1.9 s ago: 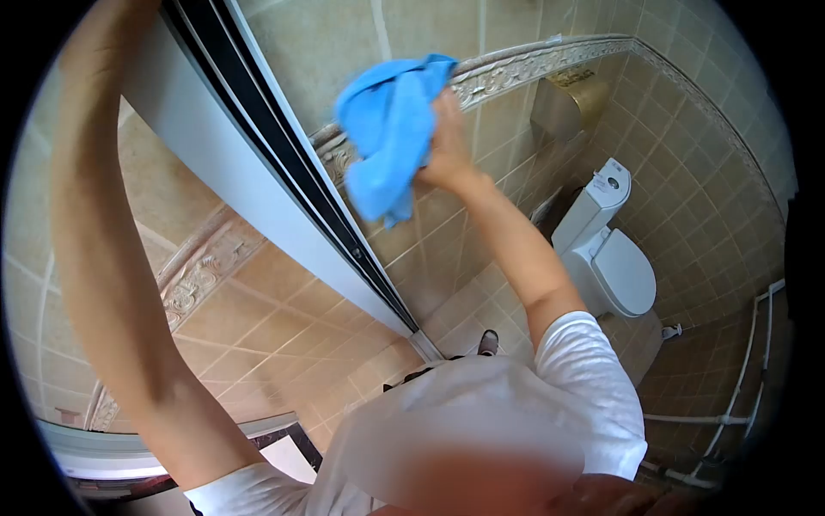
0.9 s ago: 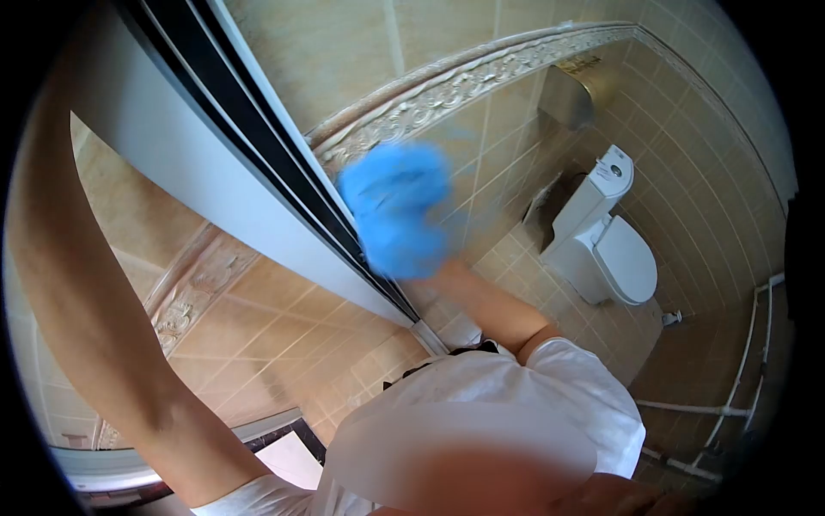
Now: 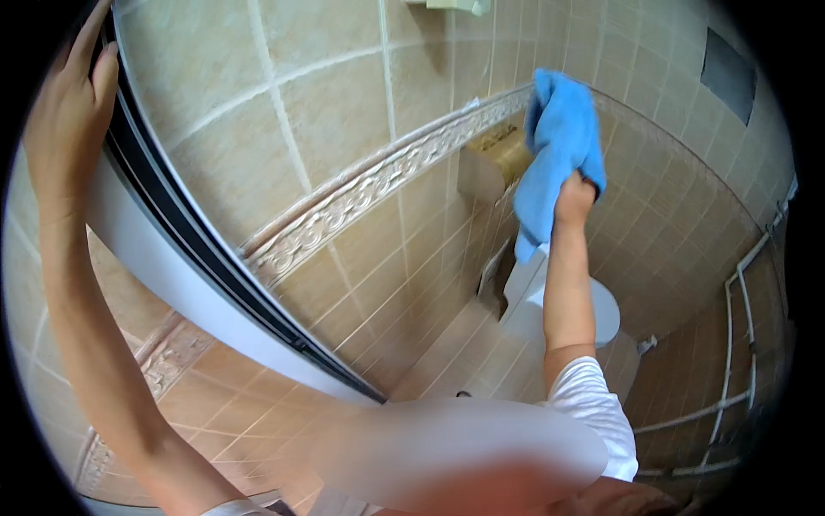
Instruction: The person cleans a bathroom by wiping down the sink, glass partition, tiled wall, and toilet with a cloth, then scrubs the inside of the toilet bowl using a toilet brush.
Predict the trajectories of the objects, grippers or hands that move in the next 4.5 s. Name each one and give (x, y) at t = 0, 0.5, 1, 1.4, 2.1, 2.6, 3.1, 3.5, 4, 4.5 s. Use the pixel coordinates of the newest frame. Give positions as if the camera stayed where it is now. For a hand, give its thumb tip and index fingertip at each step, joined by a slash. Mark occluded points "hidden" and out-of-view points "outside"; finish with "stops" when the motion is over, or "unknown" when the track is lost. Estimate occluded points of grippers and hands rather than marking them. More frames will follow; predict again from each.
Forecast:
blue cleaning cloth: (558, 144) (465, 30) (503, 124) (496, 157) (526, 183) (474, 184) (472, 200) (475, 190) (490, 233) (548, 135)
right hand: (560, 150)/(560, 137) outside (511, 122)/(505, 111) (488, 156)/(483, 150) (530, 172)/(518, 168) (528, 163)/(515, 154) (513, 164)/(499, 142) (514, 167)/(500, 143) (523, 187)/(519, 151) (546, 146)/(552, 122)

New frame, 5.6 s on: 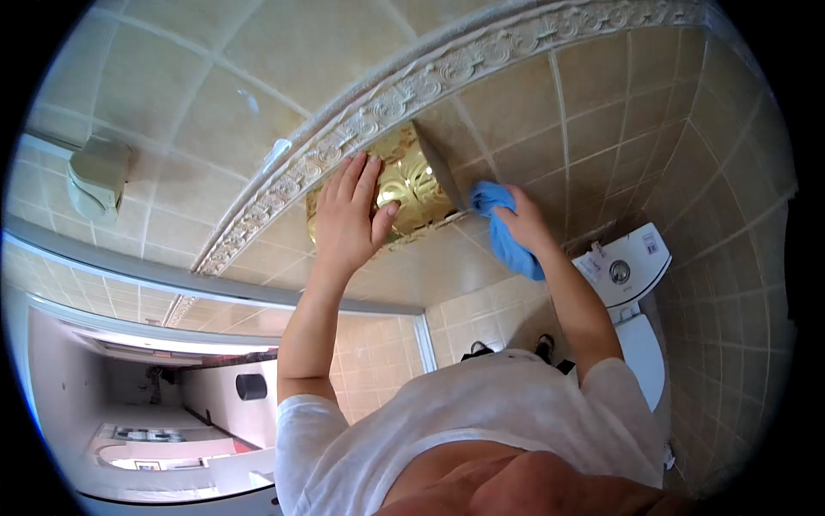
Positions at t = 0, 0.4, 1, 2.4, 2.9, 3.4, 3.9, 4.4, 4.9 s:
blue cleaning cloth: (500, 224) (469, 167) (290, 127) outside outside (607, 96) (481, 52) (570, 59) (594, 210)
left hand: (396, 203)/(375, 158) (393, 204)/(370, 160) (380, 206)/(362, 168) (194, 104)/(155, 94) (198, 102)/(158, 94) (201, 100)/(162, 93) (199, 104)/(160, 96) (240, 128)/(183, 108) (578, 164)/(635, 176)
right hand: (491, 202)/(496, 177) (469, 175)/(475, 146) (273, 158)/(246, 172) unknown

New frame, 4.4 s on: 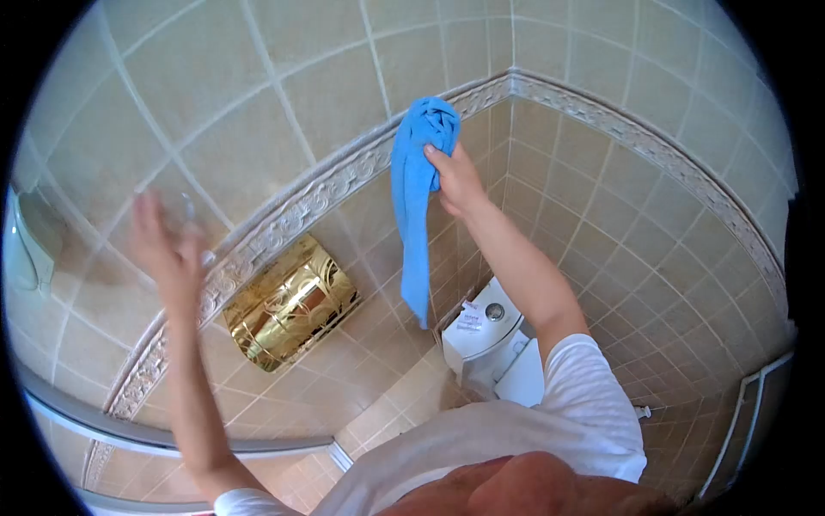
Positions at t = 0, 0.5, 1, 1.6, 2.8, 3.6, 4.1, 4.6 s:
blue cleaning cloth: (419, 161) (459, 247) (483, 17) outside (548, 198) (491, 309) (502, 267) (500, 282)
left hand: (191, 225)/(149, 188) (440, 222)/(476, 217) (465, 27)/(473, 3) outside (538, 192)/(553, 192) (479, 327)/(476, 307) stops
right hand: (422, 149)/(423, 131) (464, 250)/(455, 205) (683, 118)/(698, 94) (692, 92)/(705, 73) (587, 252)/(582, 249) (481, 334)/(487, 317) (495, 273)/(500, 262) (493, 295)/(497, 282)

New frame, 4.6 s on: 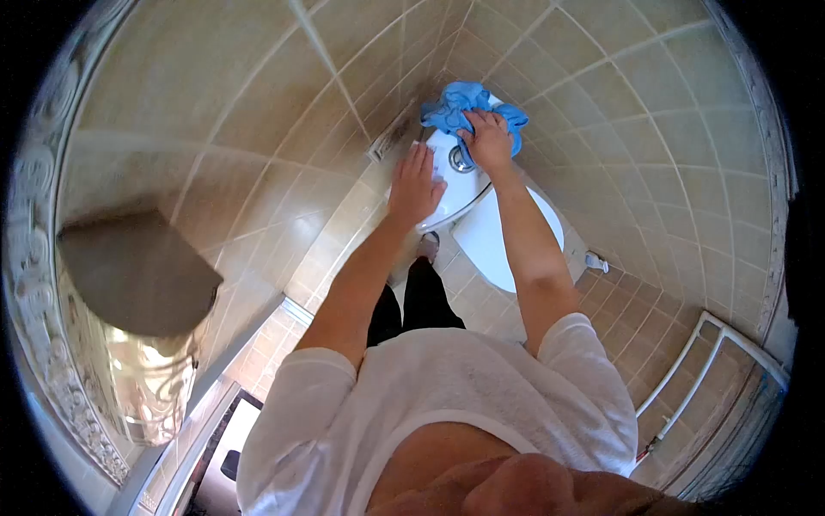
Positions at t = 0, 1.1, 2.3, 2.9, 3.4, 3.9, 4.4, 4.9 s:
blue cleaning cloth: (469, 114) (491, 164) (491, 124) (469, 216) (513, 139) (494, 198) (439, 237) (376, 235)
left hand: (443, 182)/(429, 150) (455, 168)/(453, 137) (460, 175)/(454, 143) (462, 172)/(457, 142) (459, 167)/(455, 140) (464, 144)/(453, 123) (406, 259)/(399, 245) (405, 228)/(391, 221)
right hand: (458, 133)/(464, 113) (469, 202)/(499, 184) (494, 119)/(495, 136) (455, 222)/(469, 212) (509, 131)/(513, 124) (477, 202)/(495, 182) (409, 243)/(411, 230) (447, 239)/(448, 219)

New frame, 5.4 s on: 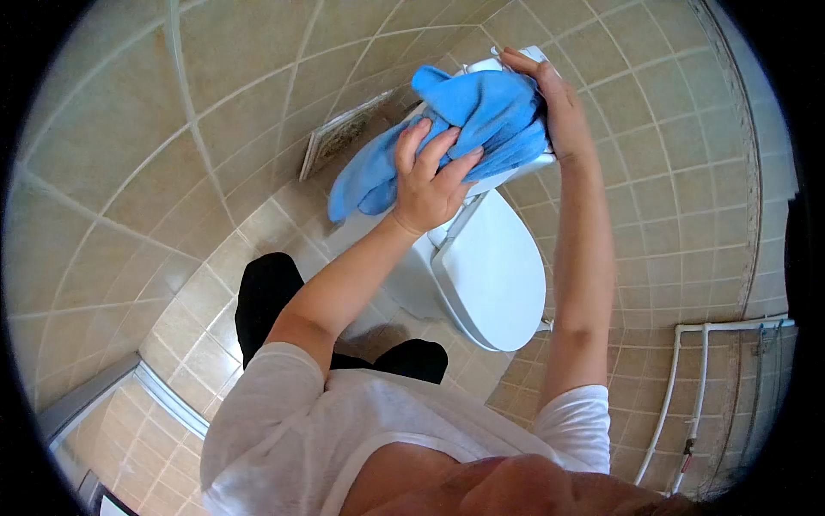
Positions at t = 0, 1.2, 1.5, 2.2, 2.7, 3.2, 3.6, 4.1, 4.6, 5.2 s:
blue cleaning cloth: (454, 126) (401, 106) (339, 214) (436, 226) (443, 180) (512, 112) (449, 179) (400, 209) (441, 237) (453, 217)
left hand: (471, 178)/(475, 152) (410, 91)/(419, 92) (335, 194)/(331, 197) (517, 228)/(492, 246) (558, 131)/(551, 116) (561, 136)/(551, 118) (558, 135)/(548, 117) (549, 122)/(542, 111) (541, 115)/(536, 103) (540, 99)/(530, 88)
right hand: (537, 67)/(506, 60) (550, 63)/(521, 64) (549, 65)/(522, 65) (479, 261)/(522, 227) (420, 189)/(463, 173) (558, 125)/(550, 116) (492, 173)/(486, 167) (376, 218)/(431, 204) (452, 273)/(469, 252) (460, 242)/(481, 216)

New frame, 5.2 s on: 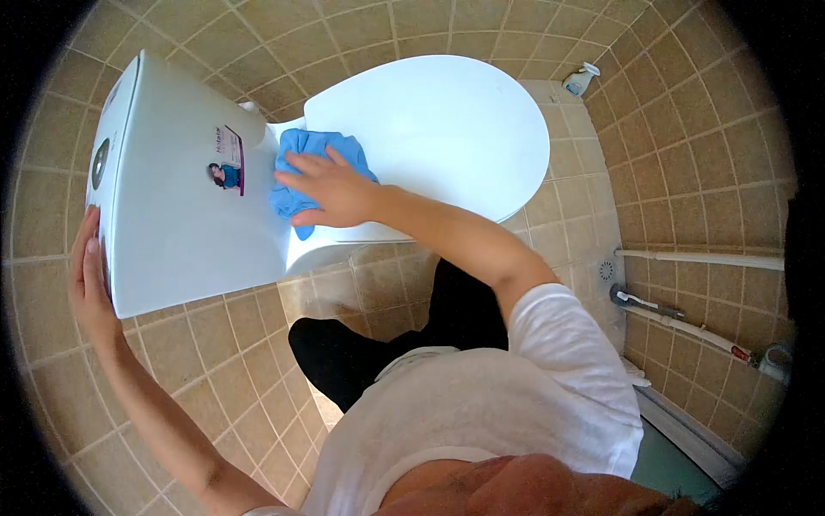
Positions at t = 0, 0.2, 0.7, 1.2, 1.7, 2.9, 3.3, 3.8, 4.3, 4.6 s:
blue cleaning cloth: (316, 170) (321, 180) (321, 180) (321, 180) (321, 180) (617, 107) (345, 180) (521, 109) (381, 183) (370, 206)
left hand: (88, 240)/(94, 213) (86, 241)/(91, 213) (88, 241)/(93, 212) (91, 238)/(94, 211) (91, 241)/(94, 216) (92, 240)/(93, 218) (91, 239)/(97, 218) (89, 240)/(95, 219) (235, 306)/(212, 288) (344, 221)/(314, 194)
right hand: (301, 223)/(284, 179) (401, 145)/(411, 97) (519, 105)/(544, 91) (679, 103)/(571, 35) (345, 208)/(329, 151) (631, 112)/(634, 101) (358, 227)/(335, 183) (530, 137)/(536, 112) (410, 215)/(402, 183) (405, 231)/(378, 207)

